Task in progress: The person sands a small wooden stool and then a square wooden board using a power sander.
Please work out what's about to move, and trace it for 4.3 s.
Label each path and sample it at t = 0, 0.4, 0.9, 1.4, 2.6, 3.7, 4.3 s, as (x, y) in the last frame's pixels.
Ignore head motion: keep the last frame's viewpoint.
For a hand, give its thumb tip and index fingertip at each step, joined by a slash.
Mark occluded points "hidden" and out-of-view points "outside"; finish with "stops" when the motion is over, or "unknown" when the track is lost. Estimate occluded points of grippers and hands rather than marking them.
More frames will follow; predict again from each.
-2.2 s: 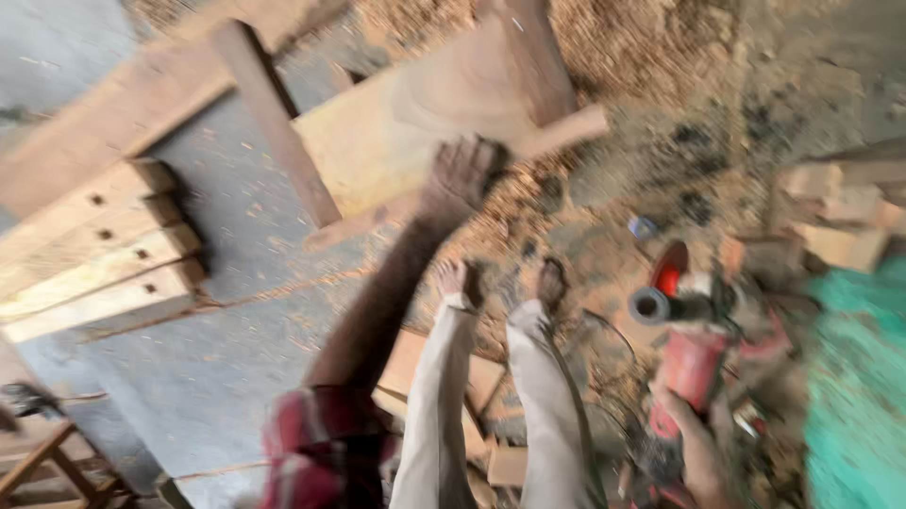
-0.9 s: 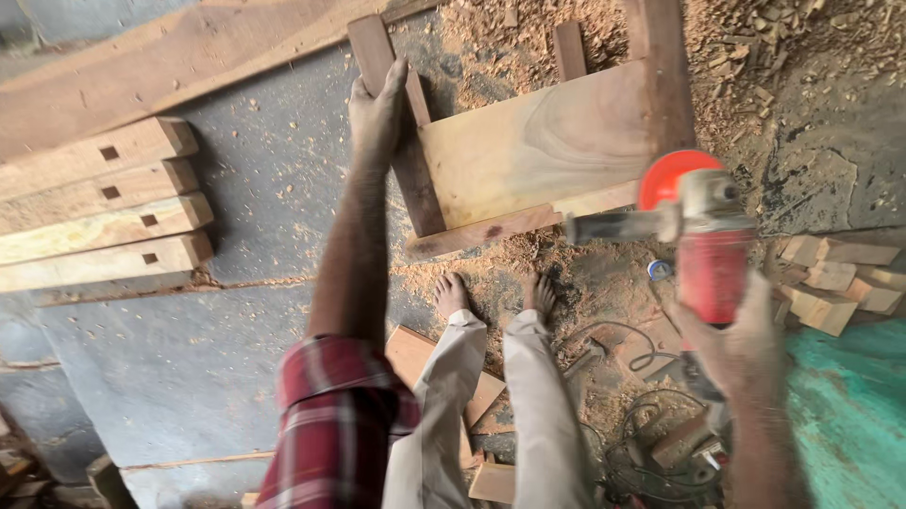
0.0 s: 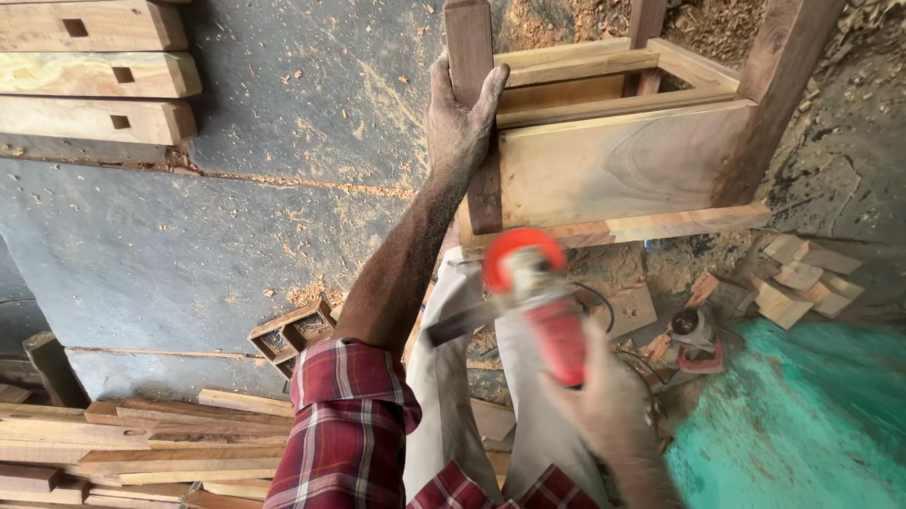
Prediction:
small wooden stool: (616, 141) (610, 147) (615, 147) (615, 144) (611, 88) (365, 232) (368, 246)
red power sander with orange disc: (545, 304) (644, 299) (626, 300) (769, 308) (781, 395) (560, 352) (409, 403)
left hand: (502, 73)/(459, 49) (502, 87)/(465, 69) (492, 96)/(449, 76) (489, 95)/(428, 78) outside (176, 301)/(216, 280) (232, 275)/(255, 252)
right hand: (544, 378)/(587, 317) (630, 366)/(693, 327) (611, 362)/(657, 325) (730, 376)/(791, 345) (751, 449)/(774, 426) (573, 420)/(585, 343) (441, 452)/(428, 385)

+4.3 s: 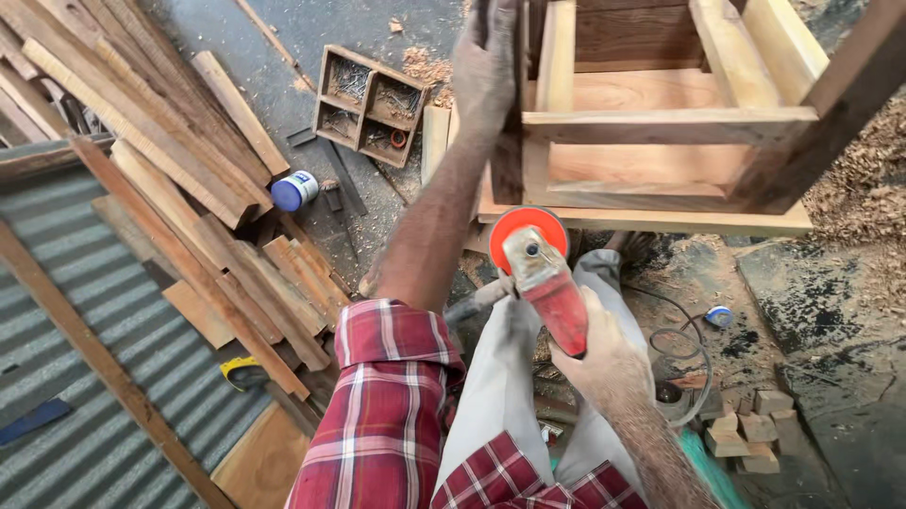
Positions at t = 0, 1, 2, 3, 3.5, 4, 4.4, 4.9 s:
small wooden stool: (654, 106) (644, 98) (653, 104) (614, 107) (714, 37) (861, 48) (700, 50) (656, 45)
red power sander with orange disc: (546, 286) (572, 290) (856, 303) outside (838, 383) outside (838, 314) (694, 247)
left hand: (502, 7)/(495, 1) (491, 8)/(489, 13) (466, 16)/(476, 35) outside outside outside outside outside
right hand: (552, 349)/(584, 285) (568, 351)/(618, 296) (795, 365)/(883, 332) (882, 431)/outside (800, 416)/(830, 407) (870, 440)/(902, 417) (802, 382)/(859, 335) (667, 304)/(733, 259)

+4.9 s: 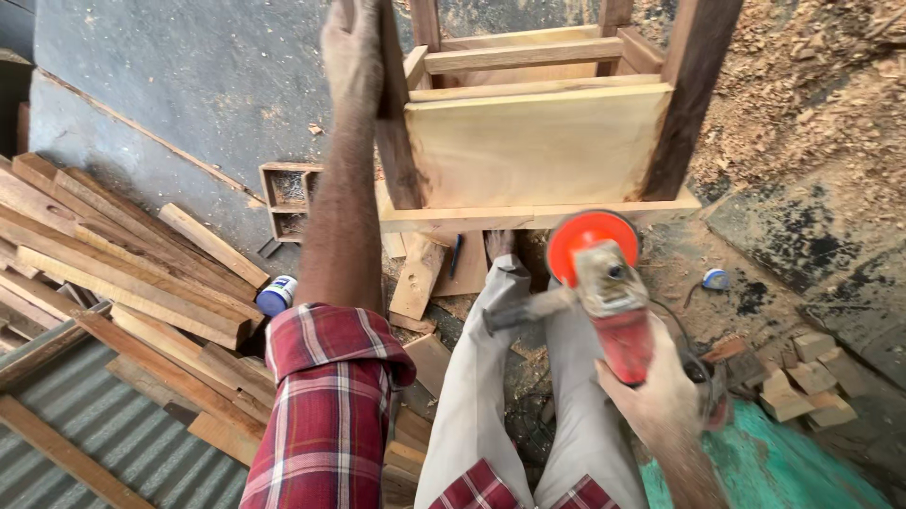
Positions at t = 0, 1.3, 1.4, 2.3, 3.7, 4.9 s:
small wooden stool: (535, 120) (545, 114) (548, 116) (541, 124) (540, 152) (515, 152)
red power sander with orange disc: (613, 304) (599, 298) (588, 296) (666, 315) (550, 317) (775, 319)
left hand: outside/(371, 6) (375, 5)/(373, 29) (376, 6)/(373, 29) (390, 21)/(364, 19) (405, 61)/(398, 69) (388, 106)/(324, 96)
right hand: (599, 368)/(653, 310) (582, 347)/(635, 297) (578, 347)/(628, 293) (630, 373)/(696, 329) (550, 385)/(600, 327) (747, 387)/(812, 342)

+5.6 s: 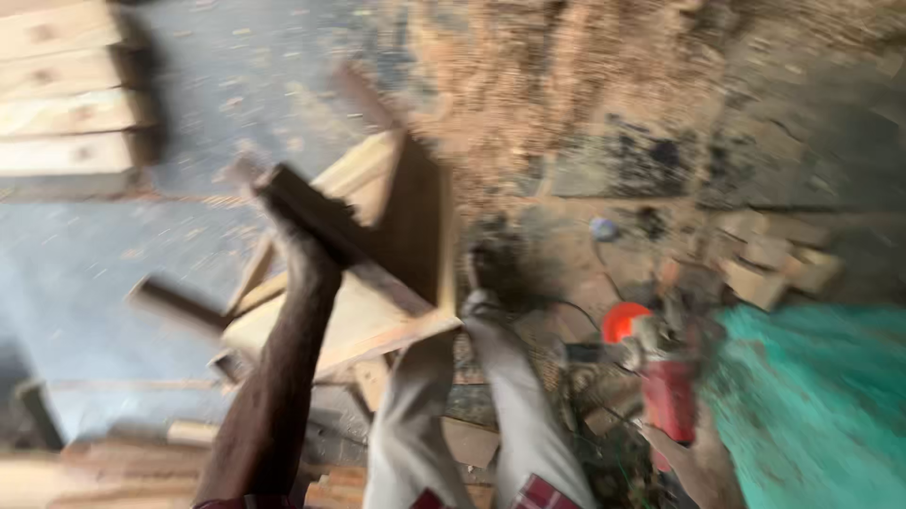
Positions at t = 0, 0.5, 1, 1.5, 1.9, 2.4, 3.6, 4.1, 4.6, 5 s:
small wooden stool: (347, 247) (425, 195) (429, 217) (391, 215) (396, 213) (396, 209) (404, 203) (406, 211) (415, 206) (402, 209)
red power sander with orange disc: (662, 370) (665, 389) (589, 395) (577, 401) (466, 366) (366, 374) (476, 328) (503, 326) (665, 268) (536, 303)
left hand: (248, 208)/(301, 186) (210, 209)/(279, 205) (288, 174)/(333, 184) (212, 178)/(215, 174) (237, 181)/(241, 182) (255, 179)/(253, 174) (240, 179)/(241, 180) (251, 182)/(246, 181) (255, 183)/(223, 194) (242, 186)/(231, 181)
right hand: (645, 427)/(677, 402) (647, 473)/(664, 421) (575, 452)/(588, 414) (562, 472)/(584, 417) (466, 431)/(499, 371) (380, 430)/(394, 372) (477, 394)/(511, 335) (500, 394)/(550, 335) (635, 336)/(693, 285) (532, 367)/(572, 311)

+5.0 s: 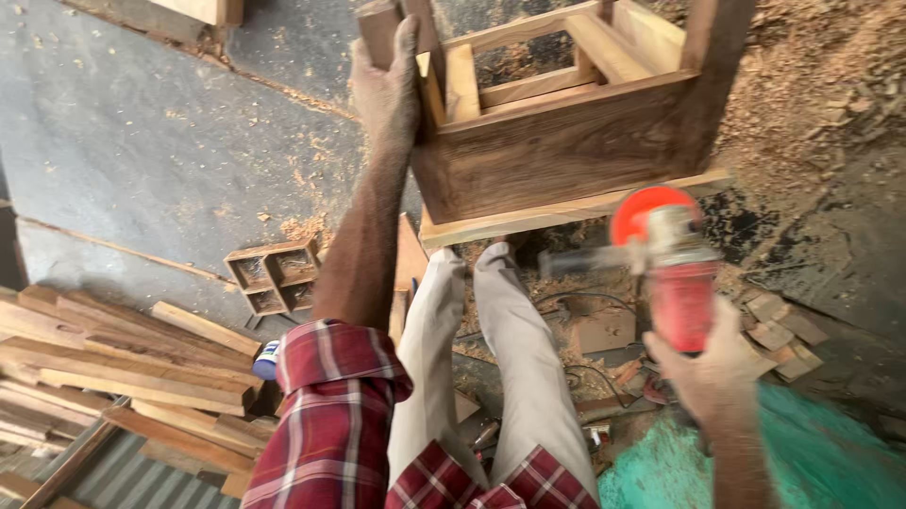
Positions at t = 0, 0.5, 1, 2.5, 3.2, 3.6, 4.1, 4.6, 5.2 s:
small wooden stool: (559, 120) (569, 106) (553, 103) (505, 80) outside outside outside outside outside
red power sander with orange disc: (677, 269) (460, 279) (485, 264) (774, 285) (703, 292) (710, 305) (692, 304) (689, 319) (689, 285)
left hand: (409, 25)/(374, 25) (427, 20)/(405, 24) (427, 25)/(408, 30) (385, 6)/outside (571, 86)/outside (607, 121)/(655, 64) (594, 31)/(610, 27) outside outside
right hand: (652, 333)/(714, 288) (459, 345)/(502, 286) (469, 332)/(521, 280) (722, 316)/(760, 305) (661, 326)/(684, 317) (662, 328)/(676, 321) (649, 336)/(668, 332) (649, 345)/(660, 342) (643, 319)/(672, 299)

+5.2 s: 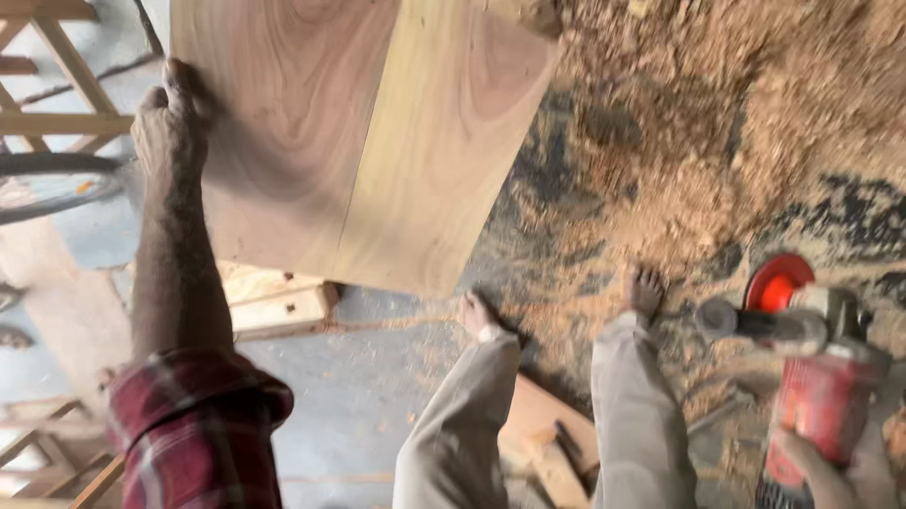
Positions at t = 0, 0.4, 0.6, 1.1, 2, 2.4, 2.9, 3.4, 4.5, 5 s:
small wooden stool: (361, 127) (373, 184) (395, 193) (534, 166) (529, 215) stops
red power sander with orange disc: (824, 370) (768, 358) (770, 350) (784, 365) (525, 262) (710, 249) (510, 245) (635, 244) (467, 196) (717, 155)
left hand: (178, 75)/(191, 108) (281, 243)/(258, 241) (292, 276)/(327, 279) (525, 328)/(535, 296) (494, 283)/(472, 281) (633, 250)/(626, 250) (476, 270)/(472, 268) (575, 258)/(571, 259) (431, 225)/(425, 226) (633, 186)/(628, 193)
right hand: (779, 434)/(814, 393) (742, 424)/(770, 388) (747, 423)/(772, 389) (735, 431)/(778, 395) (536, 324)/(565, 267) (687, 318)/(754, 269) (535, 303)/(561, 247) (627, 315)/(676, 263) (492, 267)/(518, 207) (733, 244)/(742, 235)

